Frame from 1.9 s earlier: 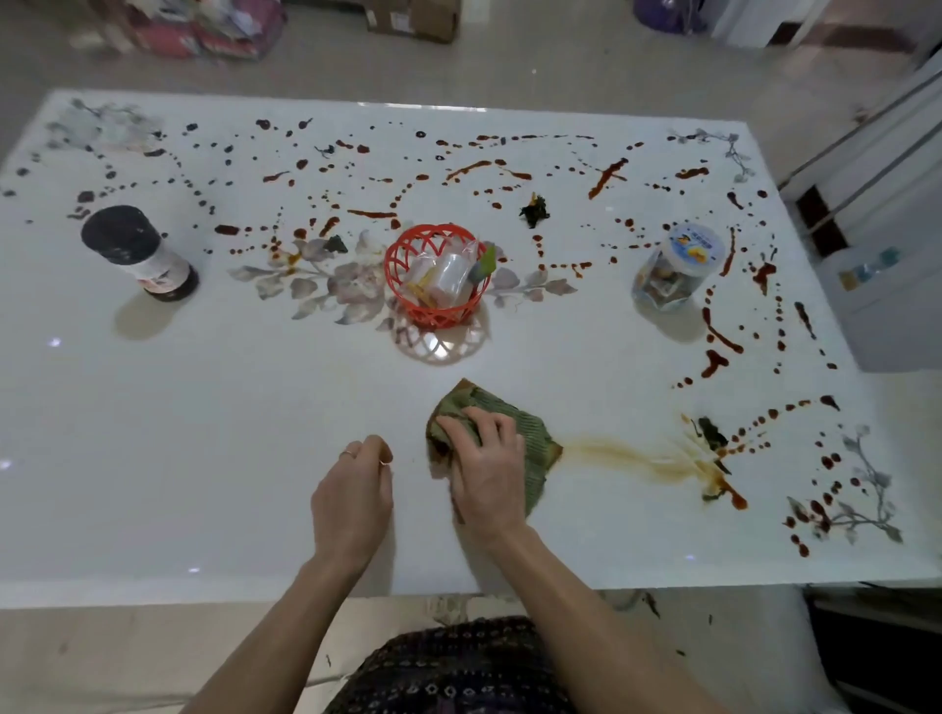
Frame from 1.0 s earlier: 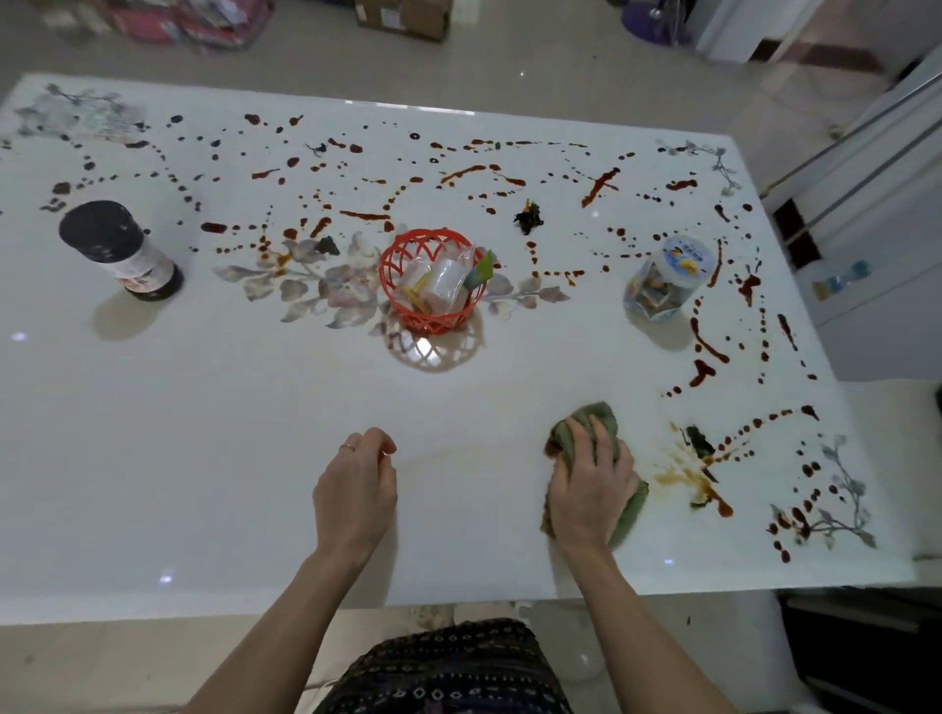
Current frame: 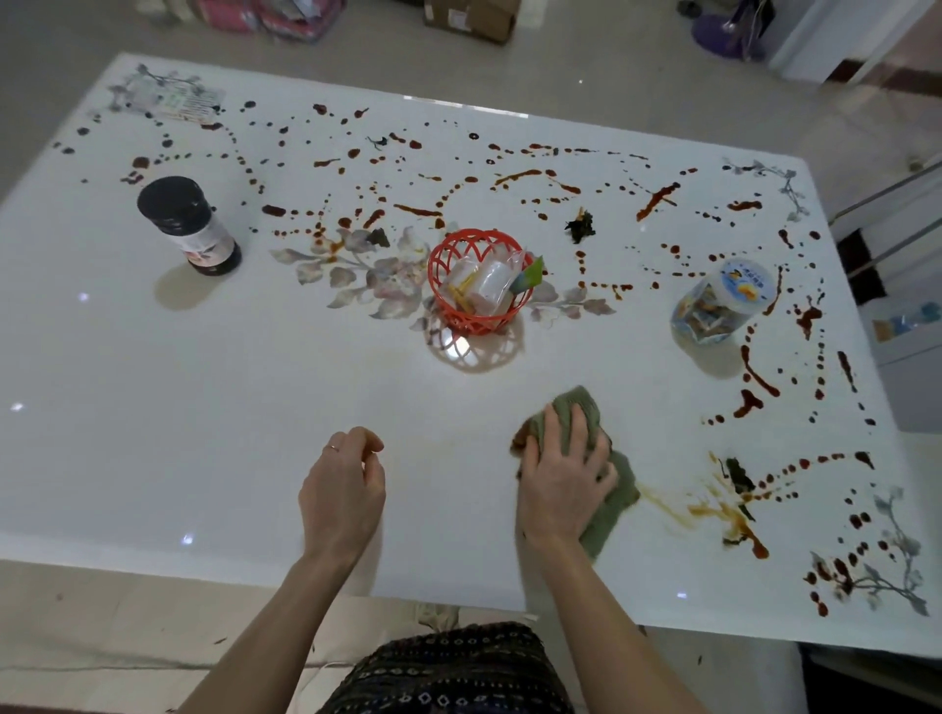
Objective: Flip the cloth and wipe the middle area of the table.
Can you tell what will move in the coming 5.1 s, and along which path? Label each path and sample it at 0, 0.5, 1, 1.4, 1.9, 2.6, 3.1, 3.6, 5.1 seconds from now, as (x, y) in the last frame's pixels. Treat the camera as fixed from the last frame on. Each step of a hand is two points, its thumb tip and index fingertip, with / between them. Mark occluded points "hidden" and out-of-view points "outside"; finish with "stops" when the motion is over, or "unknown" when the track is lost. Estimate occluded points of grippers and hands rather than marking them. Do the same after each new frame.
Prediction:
green cleaning cloth: (578, 464) (548, 462) (476, 453) (535, 425) (584, 393) (568, 406) (642, 460) (661, 496) (753, 527)
left hand: (364, 457)/(377, 450) (395, 459)/(408, 452) (400, 458)/(412, 453) (389, 460)/(401, 452) (404, 444)/(418, 437) (433, 434)/(446, 430) (464, 440)/(476, 438) (528, 463)/(539, 457) (677, 533)/(668, 484)
right hand: (533, 441)/(550, 418) (508, 466)/(502, 438) (426, 457)/(434, 419) (505, 410)/(528, 377) (543, 399)/(556, 356) (536, 420)/(547, 375) (622, 463)/(623, 424) (628, 494)/(643, 451) (725, 551)/(710, 500)

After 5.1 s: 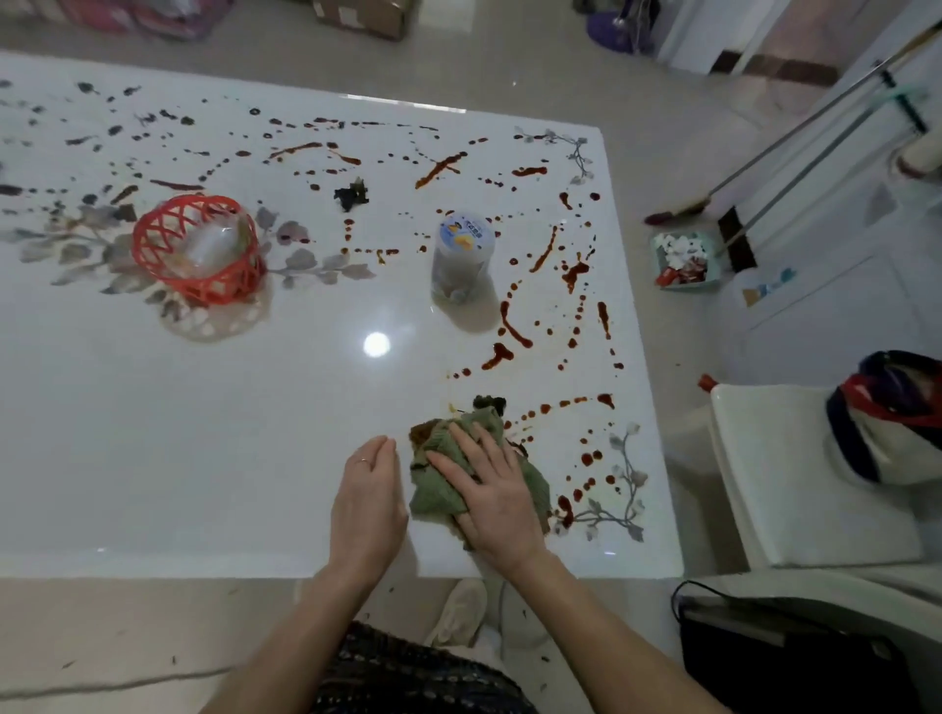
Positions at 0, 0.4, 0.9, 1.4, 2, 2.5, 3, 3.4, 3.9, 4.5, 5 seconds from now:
green cleaning cloth: (475, 471) (501, 466) (542, 487) (572, 508) (605, 488) (622, 473) (618, 473) (617, 488) (625, 465) (606, 425) (568, 415)
left hand: (384, 482)/(384, 435) (393, 493)/(391, 468) (415, 494)/(394, 453) (457, 504)/(416, 447) (461, 501)/(417, 445) (475, 501)/(419, 446) (485, 500)/(422, 448) (495, 496)/(430, 440) (510, 480)/(434, 445) (536, 486)/(456, 454) (537, 490)/(456, 453)
right hand: (447, 497)/(434, 449) (476, 496)/(461, 447) (519, 525)/(499, 471) (551, 545)/(529, 498) (580, 521)/(566, 473) (598, 495)/(584, 451) (594, 503)/(580, 448) (590, 528)/(578, 464) (614, 508)/(588, 457) (616, 458)/(576, 423) (569, 465)/(526, 420)

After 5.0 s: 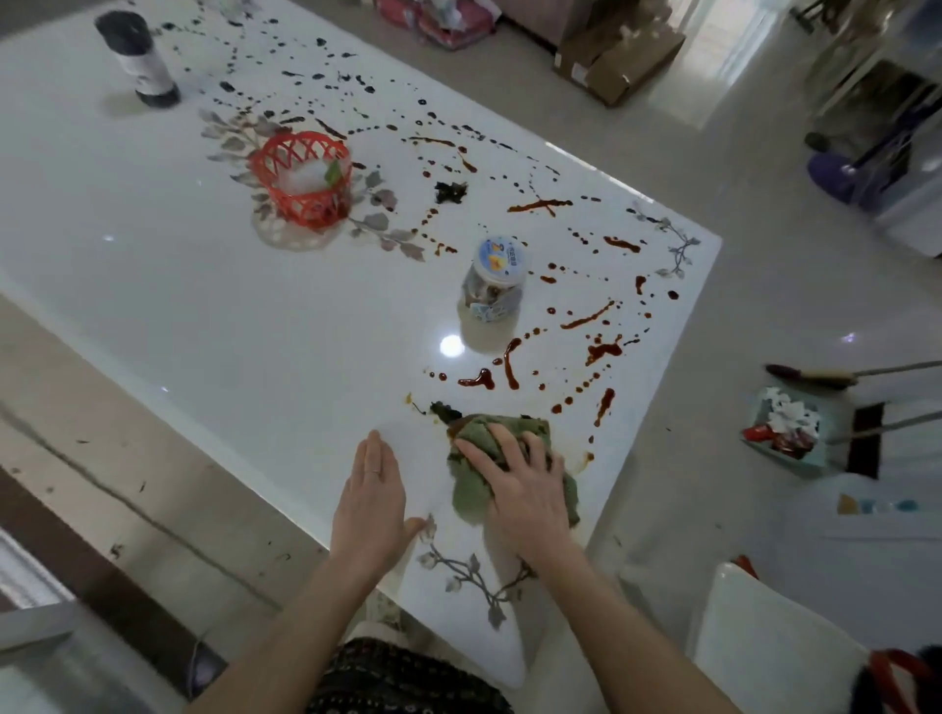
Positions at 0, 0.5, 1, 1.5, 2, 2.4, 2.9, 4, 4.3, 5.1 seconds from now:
green cleaning cloth: (508, 468) (475, 453) (441, 396) (437, 396) (449, 379) (456, 388) (437, 367) (485, 410) (476, 446) (515, 496)
left hand: (430, 512)/(379, 433) (393, 484)/(366, 421) (363, 457)/(342, 405) (372, 449)/(364, 402) (371, 433)/(359, 391) (374, 429)/(363, 387) (383, 415)/(375, 372) (388, 417)/(388, 380) (394, 427)/(396, 388) (436, 509)/(425, 459)
right hand: (481, 515)/(465, 448) (453, 483)/(440, 425) (418, 434)/(420, 371) (392, 402)/(413, 367) (420, 402)/(429, 337) (413, 407)/(440, 359) (412, 389)/(421, 339) (451, 415)/(444, 383) (437, 457)/(428, 419) (477, 526)/(459, 497)

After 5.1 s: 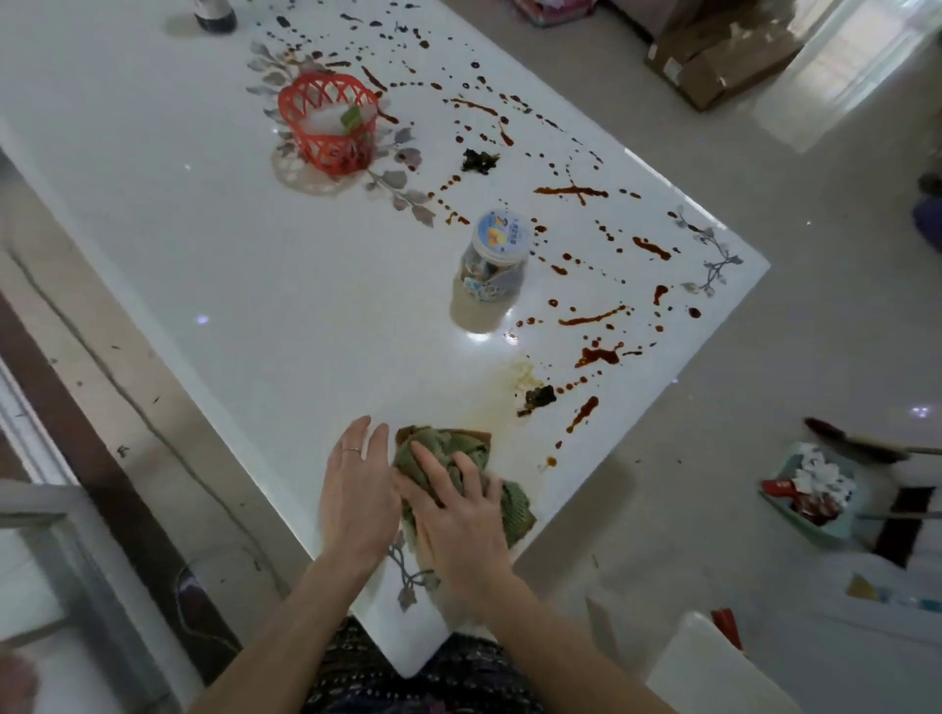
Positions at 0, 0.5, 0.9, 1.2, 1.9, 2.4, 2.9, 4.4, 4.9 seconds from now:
green cleaning cloth: (459, 483) (477, 516) (510, 489) (533, 447) (537, 451) (551, 429) (557, 426) (539, 400) (538, 367)
left hand: (374, 476)/(376, 424) (387, 524)/(368, 460) (390, 532)/(398, 470) (396, 520)/(404, 459) (428, 478)/(425, 418) (445, 470)/(422, 409) (433, 477)/(421, 410) (437, 470)/(412, 407) (428, 456)/(410, 402)
right hand: (412, 504)/(400, 470) (443, 563)/(421, 529) (475, 526)/(460, 482) (505, 478)/(489, 437) (504, 490)/(487, 449) (531, 480)/(502, 447) (536, 474)/(507, 442) (487, 429)/(475, 384) (499, 378)/(478, 337)

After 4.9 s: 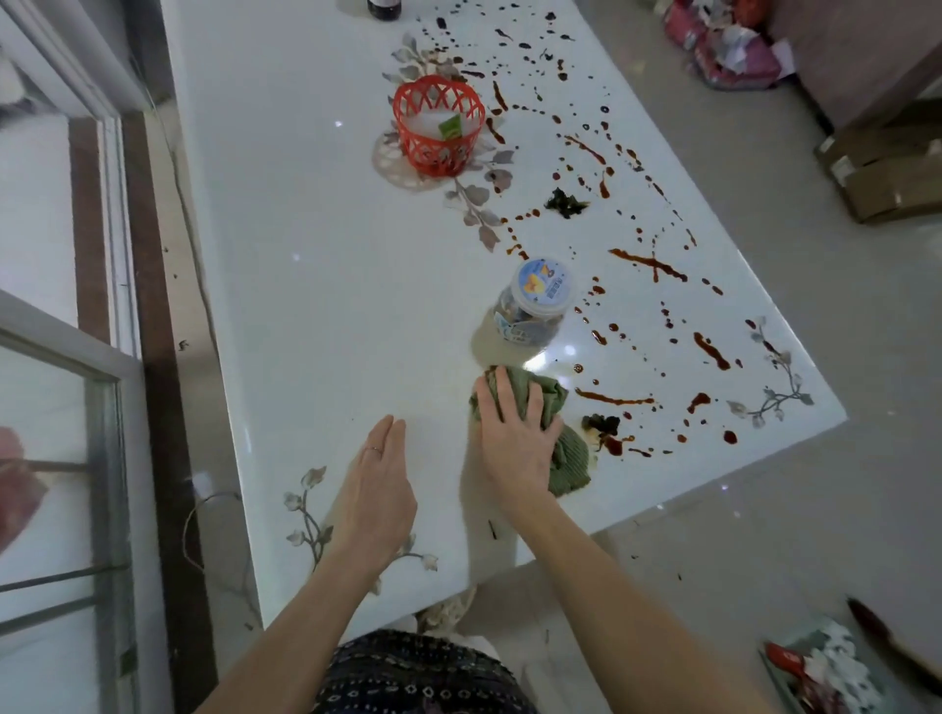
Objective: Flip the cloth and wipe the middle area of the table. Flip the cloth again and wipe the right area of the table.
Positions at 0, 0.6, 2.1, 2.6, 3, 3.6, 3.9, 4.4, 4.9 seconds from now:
green cleaning cloth: (531, 427) (555, 418) (562, 472) (571, 457) (543, 425) (601, 427) (627, 416) (616, 421) (635, 413)
left hand: (384, 469)/(390, 410) (405, 468)/(413, 412) (423, 475)/(433, 425) (444, 464)/(460, 413) (462, 453)/(476, 401) (521, 454)/(518, 402) (536, 458)/(526, 414) (597, 387)/(557, 371) (610, 391)/(602, 379)
right hand: (489, 422)/(486, 374) (520, 402)/(523, 360) (522, 488)/(522, 437) (531, 468)/(534, 418) (502, 430)/(496, 395) (571, 454)/(553, 414) (607, 421)/(597, 374) (616, 379)/(615, 362) (647, 368)/(618, 342)

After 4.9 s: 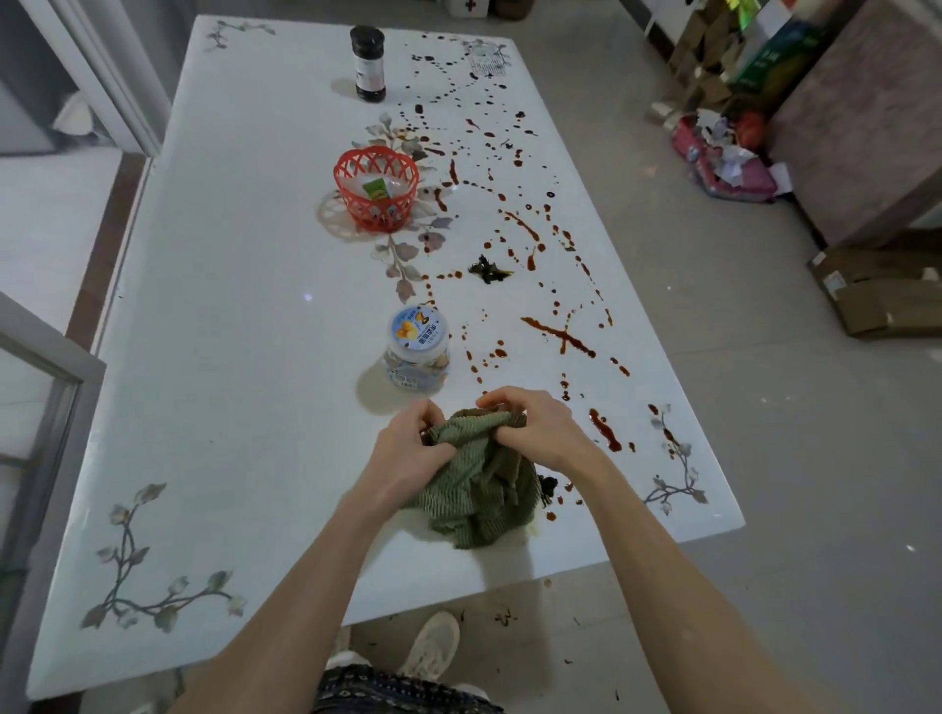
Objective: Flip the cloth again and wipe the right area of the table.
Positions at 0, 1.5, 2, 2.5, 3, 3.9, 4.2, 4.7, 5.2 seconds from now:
green cleaning cloth: (475, 476) (474, 471) (412, 512) (469, 495) (496, 503) (535, 528) (559, 501) (570, 492) (575, 513)
left hand: (450, 449)/(441, 434) (364, 480)/(384, 460) (320, 486)/(343, 459) (338, 485)/(357, 464) (389, 504)/(410, 472) (411, 512)/(432, 472) (426, 523)/(447, 484) (462, 516)/(484, 486) (479, 510)/(501, 478)
right hand: (498, 431)/(475, 402) (427, 473)/(433, 433) (346, 545)/(350, 490) (414, 503)/(426, 452) (450, 506)/(458, 461) (492, 537)/(487, 495) (517, 499)/(528, 454) (555, 488)/(551, 460) (555, 512)/(557, 477)

